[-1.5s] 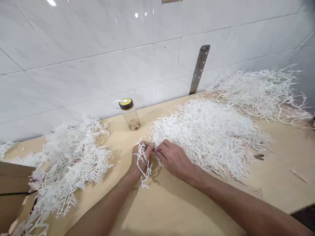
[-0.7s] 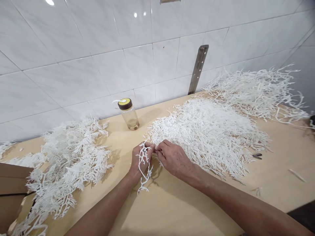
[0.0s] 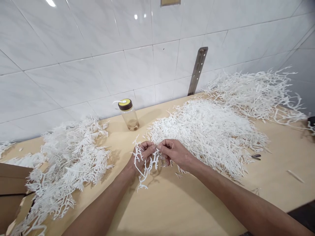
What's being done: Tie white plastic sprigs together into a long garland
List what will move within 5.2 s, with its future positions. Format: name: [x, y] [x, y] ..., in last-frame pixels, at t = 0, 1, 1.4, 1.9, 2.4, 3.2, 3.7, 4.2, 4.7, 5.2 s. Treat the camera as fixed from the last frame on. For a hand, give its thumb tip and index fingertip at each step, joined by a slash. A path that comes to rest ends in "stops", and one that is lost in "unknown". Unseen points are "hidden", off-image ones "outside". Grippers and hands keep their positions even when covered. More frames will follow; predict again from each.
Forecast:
white branching plastic sprig: [146, 164] [149, 167] [148, 165] [141, 161] [140, 160] [147, 165] [147, 164] [146, 163] [151, 166] [146, 163]
left hand: [158, 145]/[155, 148] [160, 150]/[154, 155] [159, 148]/[154, 153] [152, 141]/[148, 146] [154, 143]/[150, 147] [156, 146]/[154, 152] [157, 145]/[153, 152] [156, 144]/[154, 151] [156, 147]/[154, 155] [157, 145]/[155, 148]
right hand: [156, 148]/[159, 152] [157, 152]/[160, 155] [160, 149]/[162, 155] [159, 145]/[162, 150] [161, 145]/[162, 147] [159, 150]/[159, 152] [161, 151]/[160, 151] [162, 151]/[159, 150] [161, 149]/[161, 152] [173, 137]/[173, 138]

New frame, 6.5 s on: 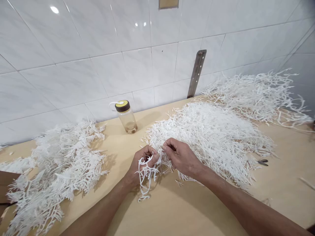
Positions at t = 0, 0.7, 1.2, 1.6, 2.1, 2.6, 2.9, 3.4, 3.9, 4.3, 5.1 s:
right hand: [163, 146]/[165, 152] [161, 148]/[163, 152] [162, 148]/[163, 150] [160, 150]/[159, 152] [164, 151]/[161, 154] [169, 143]/[168, 144] [160, 151]/[159, 154] [165, 152]/[162, 155] [170, 142]/[171, 145] [162, 147]/[162, 151] [171, 143]/[168, 148]

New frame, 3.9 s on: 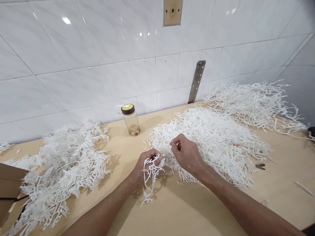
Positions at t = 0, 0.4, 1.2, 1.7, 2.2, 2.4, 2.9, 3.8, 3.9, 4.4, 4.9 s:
white branching plastic sprig: [152, 175] [152, 171] [154, 177] [152, 169] [154, 171] [155, 173] [156, 181] [152, 169] stops
left hand: [165, 158]/[161, 163] [161, 152]/[158, 156] [166, 158]/[159, 162] [160, 150]/[157, 155] [162, 154]/[158, 158] [161, 155]/[158, 159] [161, 155]/[159, 160] [159, 149]/[155, 153] stops
right hand: [172, 144]/[173, 147] [165, 148]/[164, 152] [173, 145]/[170, 149] [162, 151]/[162, 153] [163, 154]/[163, 157] [165, 158]/[164, 160] [163, 157]/[162, 157] [162, 151]/[159, 154] [161, 153]/[159, 155] [161, 154]/[162, 157] [160, 153]/[160, 155]

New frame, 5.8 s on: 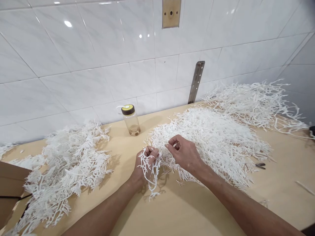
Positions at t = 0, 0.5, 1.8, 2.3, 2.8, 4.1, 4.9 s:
white branching plastic sprig: [151, 170] [150, 170] [140, 161] [156, 167] [153, 166] [161, 165] [162, 164]
left hand: [160, 149]/[156, 156] [159, 149]/[156, 155] [147, 142]/[145, 147] [162, 151]/[158, 156] [157, 149]/[151, 152] [160, 146]/[163, 143] [141, 137]/[140, 139]
right hand: [167, 144]/[169, 146] [160, 152]/[159, 156] [154, 168]/[151, 151] [158, 153]/[156, 152] [149, 173]/[154, 147] [157, 155]/[164, 163] [168, 146]/[171, 150]

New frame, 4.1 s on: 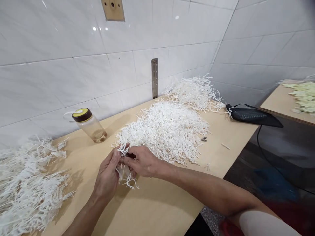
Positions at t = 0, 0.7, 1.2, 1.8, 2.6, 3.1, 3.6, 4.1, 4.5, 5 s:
white leafy plastic sprig: hidden hidden hidden hidden [59, 159] [89, 171] [75, 181] [9, 192] [87, 182] [82, 184]
left hand: [120, 150]/[127, 145] [104, 145]/[105, 147] [109, 146]/[110, 149] [88, 156]/[91, 152] [64, 155]/[66, 153] [99, 181]/[101, 177] [62, 197]/[60, 183] [9, 191]/[4, 188] [87, 207]/[89, 188] [68, 197]/[82, 183]
right hand: [122, 159]/[130, 166] [130, 147]/[135, 150] [136, 131]/[135, 127] [120, 178]/[119, 180] [121, 182]/[120, 186] [117, 184]/[119, 183] [119, 185]/[122, 187] [117, 189]/[120, 191] [98, 179]/[104, 172] [79, 175]/[93, 175]

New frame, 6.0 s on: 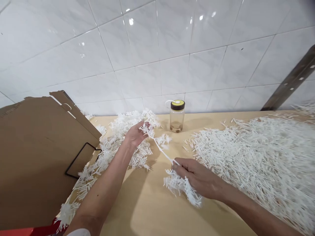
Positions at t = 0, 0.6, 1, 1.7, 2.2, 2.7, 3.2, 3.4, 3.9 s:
white leafy plastic sprig: [171, 164] [177, 174] [182, 176] [167, 148] [165, 178] [165, 176] [164, 167] [169, 160] [170, 165]
left hand: [145, 123]/[145, 124] [135, 124]/[134, 125] [165, 158]/[172, 146] [157, 132]/[157, 133] [179, 174]/[178, 171] [174, 167]/[169, 175] [164, 155]/[167, 158] [174, 163]/[177, 161] [179, 157]/[184, 163]
right hand: [172, 165]/[184, 176] [186, 186]/[202, 201] [188, 186]/[204, 199] [186, 170]/[178, 162] [201, 165]/[192, 158] [191, 155]/[188, 145] [183, 155]/[184, 156] [181, 155]/[185, 158] [181, 165]/[186, 169]

